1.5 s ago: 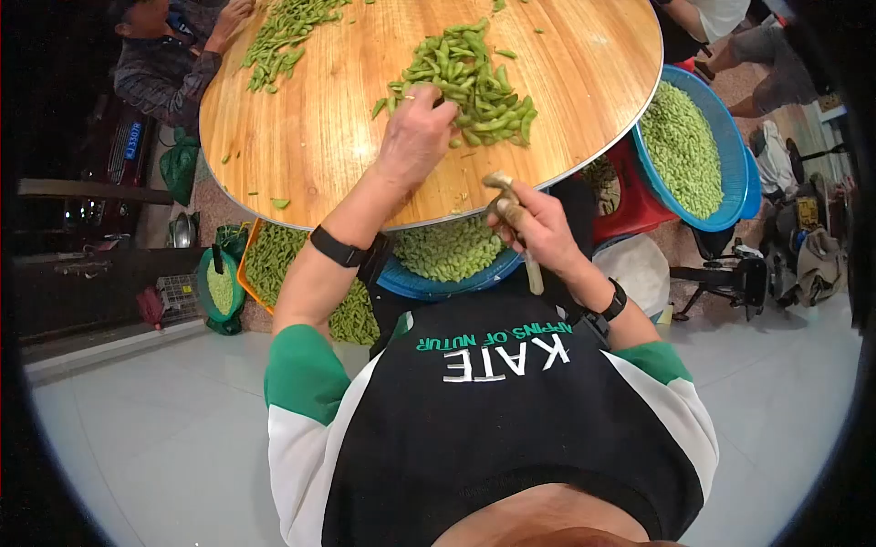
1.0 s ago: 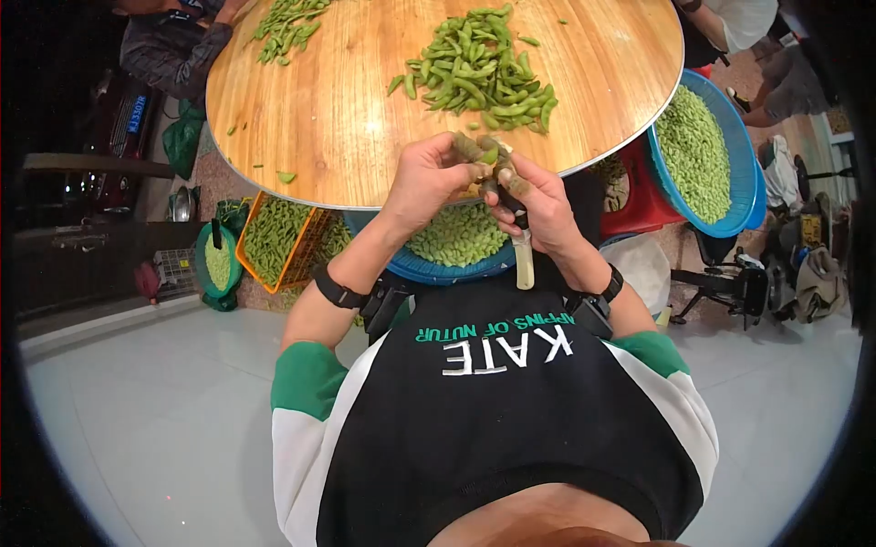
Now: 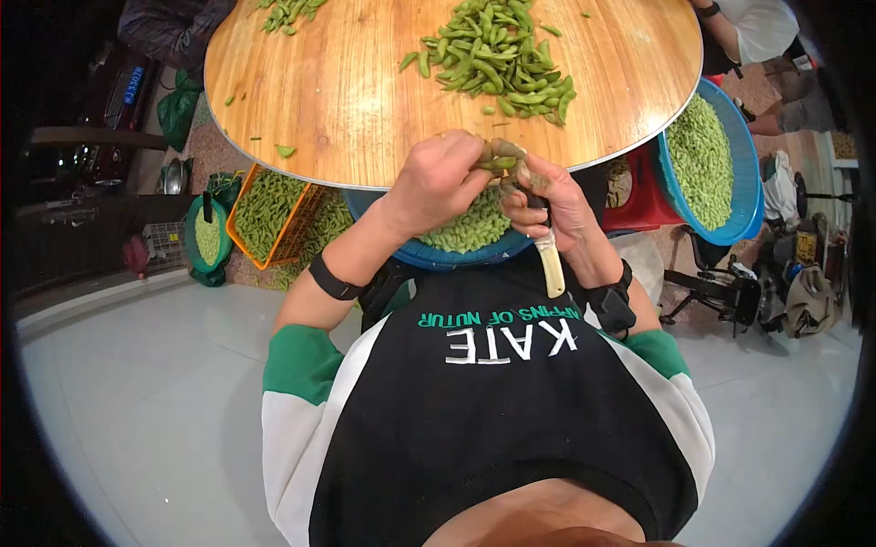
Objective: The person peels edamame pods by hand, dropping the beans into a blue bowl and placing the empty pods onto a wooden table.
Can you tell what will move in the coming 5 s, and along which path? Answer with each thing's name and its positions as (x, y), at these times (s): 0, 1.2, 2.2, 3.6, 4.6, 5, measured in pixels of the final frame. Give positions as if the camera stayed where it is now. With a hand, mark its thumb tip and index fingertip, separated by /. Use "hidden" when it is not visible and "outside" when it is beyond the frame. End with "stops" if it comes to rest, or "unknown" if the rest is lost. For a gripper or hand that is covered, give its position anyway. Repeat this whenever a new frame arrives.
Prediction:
green edamame pod: (500, 163) (493, 164) (283, 107) stops
left hand: (481, 167)/(477, 157) (476, 164)/(498, 157) (484, 113)/(492, 110) (501, 122)/(501, 111) (501, 160)/(502, 156) (493, 159)/(497, 154)
right hand: (524, 170)/(500, 153) (507, 184)/(491, 169) (545, 167)/(532, 148) (548, 159)/(532, 148) (527, 170)/(505, 159) (520, 170)/(498, 155)

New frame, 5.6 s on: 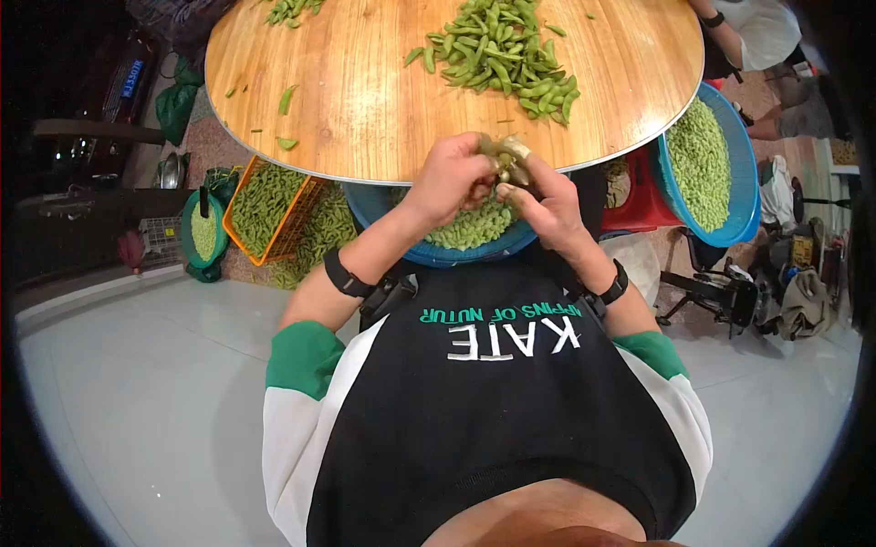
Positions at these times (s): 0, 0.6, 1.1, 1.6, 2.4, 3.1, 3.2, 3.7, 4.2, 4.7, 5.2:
small knife with cream handle: (545, 237) (552, 245) (556, 240) (549, 222) (545, 225) (535, 234) (532, 232) (538, 220) (526, 229) (535, 232) (543, 235)
short green edamame pod: (502, 167) (322, 135) stops
green edamame pod: hidden hidden hidden (534, 127) (515, 145) (515, 142) (513, 137) (519, 145) (497, 140) (507, 154) (509, 163)
left hand: (492, 161)/(500, 160) (489, 111)/(497, 103) (528, 96)/(534, 90) (520, 134)/(523, 134) (491, 140)/(509, 138) (506, 150)/(497, 143) (506, 143)/(503, 142) (487, 131)/(503, 133) (484, 141)/(487, 130) (497, 158)/(500, 158) (498, 162)/(504, 163)
right hand: (504, 186)/(502, 154) (511, 191)/(502, 168) (538, 189)/(523, 158) (548, 155)/(528, 140) (539, 154)/(516, 153) (533, 156)/(511, 146) (533, 149)/(508, 139) (522, 161)/(502, 130) (514, 168)/(499, 137) (523, 172)/(504, 141) (525, 178)/(507, 170)

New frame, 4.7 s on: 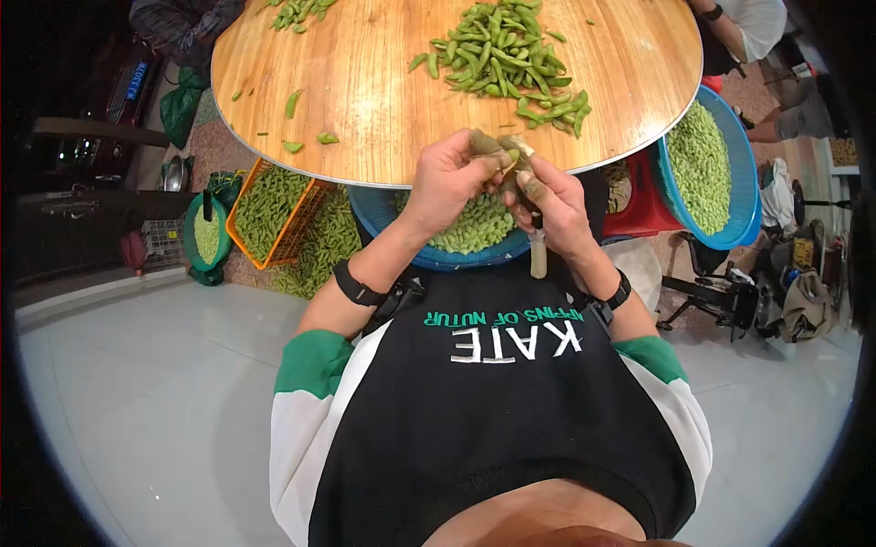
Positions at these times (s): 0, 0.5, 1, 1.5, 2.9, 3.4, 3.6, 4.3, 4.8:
small knife with cream handle: (537, 234) (545, 237) (554, 237) hidden (542, 219) (542, 223) (546, 229) (541, 225) hidden
green edamame pod: (509, 157) (511, 166) (511, 175) hidden hidden hidden hidden hidden hidden
green edamame pod: hidden hidden hidden hidden (513, 128) (512, 138) (512, 147) (507, 141) (505, 164)
left hand: (500, 161)/(503, 161) (501, 165)/(506, 166) (498, 162)/(505, 169) (373, 153)/(377, 138) (502, 147)/(504, 145) (495, 152)/(496, 153) (492, 157)/(498, 160) (494, 154)/(495, 169) (486, 182)/(480, 182)
right hand: (525, 175)/(507, 145) (527, 181)/(509, 173) (521, 191)/(502, 171) (529, 165)/(533, 148) (535, 149)/(513, 144) (529, 156)/(509, 151) (533, 157)/(514, 158) (527, 155)/(503, 147) (510, 176)/(512, 140)

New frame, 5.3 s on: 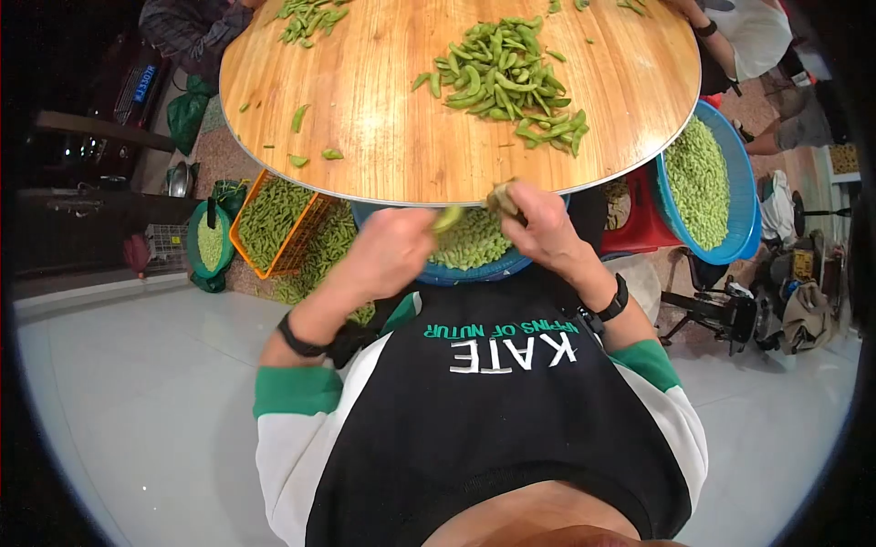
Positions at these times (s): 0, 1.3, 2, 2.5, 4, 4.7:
small knife with cream handle: hidden (524, 246) (535, 247) (532, 249) hidden (560, 240)
left hand: (428, 234)/(424, 232) (476, 176)/(483, 173) (479, 170)/(494, 165) (480, 181)/(479, 176) (438, 180)/(434, 169) (511, 105)/(503, 93)
right hand: (504, 217)/(506, 204) (512, 180)/(486, 165) (523, 181)/(499, 169) (518, 180)/(495, 157) (504, 242)/(509, 229) (559, 181)/(540, 161)

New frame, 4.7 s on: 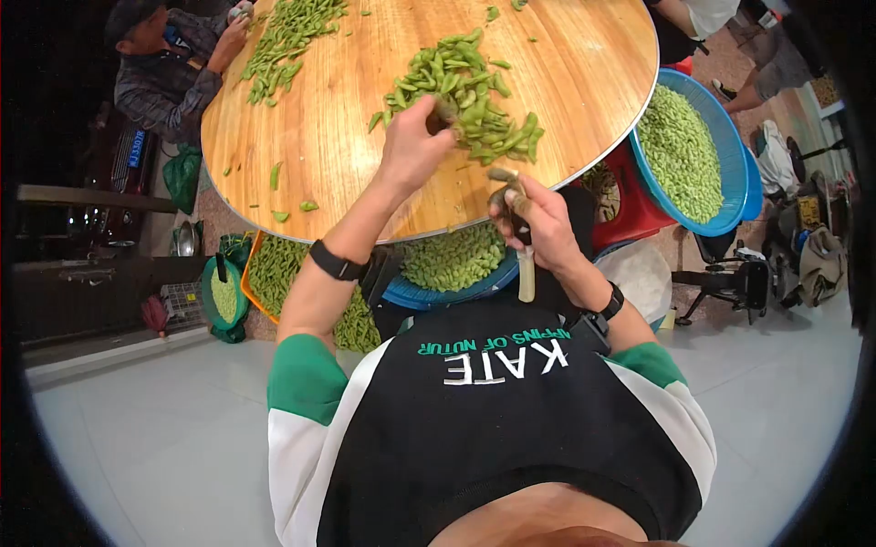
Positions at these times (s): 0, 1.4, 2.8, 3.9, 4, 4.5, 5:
small knife with cream handle: (524, 252) (500, 271) (504, 265) hidden hidden hidden (504, 255)
long green edamame pod: hidden (461, 187) (461, 196) (463, 233) (458, 234) (389, 220) (325, 208)
left hand: (453, 129)/(445, 118) (447, 200)/(454, 189) (445, 211)/(452, 215) (438, 260)/(442, 237) (440, 254)/(440, 231) (370, 201)/(366, 193) (448, 188)/(448, 182)
right hand: (511, 194)/(492, 177) (482, 204)/(457, 200) (463, 207)/(457, 185) (476, 227)/(475, 216) (476, 228)/(475, 216) (452, 260)/(446, 246) (483, 194)/(467, 187)

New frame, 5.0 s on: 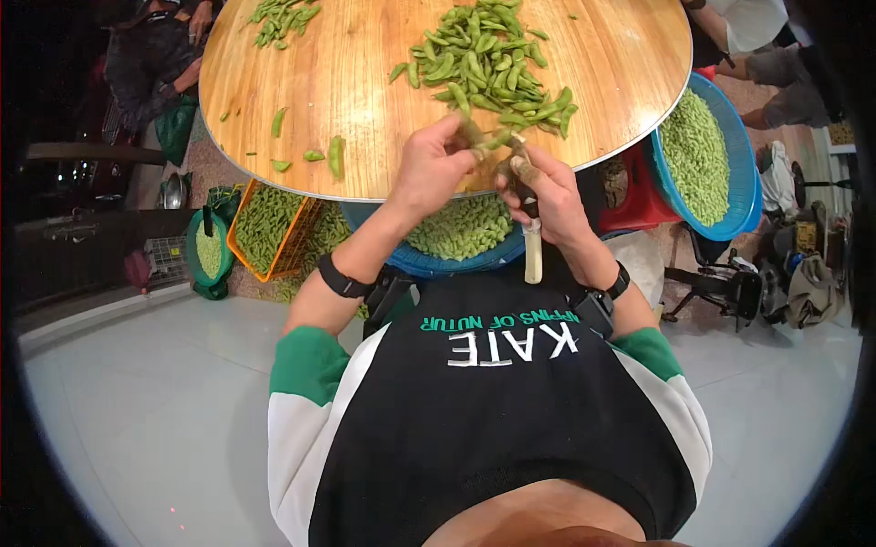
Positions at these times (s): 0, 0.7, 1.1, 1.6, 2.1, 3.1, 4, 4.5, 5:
small knife with cream handle: (531, 228) (526, 236) (535, 248) (532, 248) hidden hidden (548, 254) (525, 221) (530, 237)
long green edamame pod: (491, 144) (492, 155) (493, 175) (491, 163) (489, 172) (500, 208) (356, 172) stops
green edamame pod: hidden hidden hidden hidden hidden hidden hidden (475, 120) (498, 148)
left hand: (477, 151)/(477, 144) (484, 164)/(490, 152) (482, 177)/(495, 173) (483, 177)/(479, 185) (478, 188)/(477, 192) (482, 223)/(485, 204) (455, 99)/(446, 93) (459, 119)/(460, 107) (486, 154)/(494, 149)
right hand: (518, 162)/(499, 152) (510, 170)/(488, 156) (517, 183)/(486, 168) (515, 178)/(485, 158) (502, 182)/(502, 147) (520, 197)/(523, 189) (521, 198)/(504, 170) (515, 151)/(496, 132) (518, 170)/(498, 164)

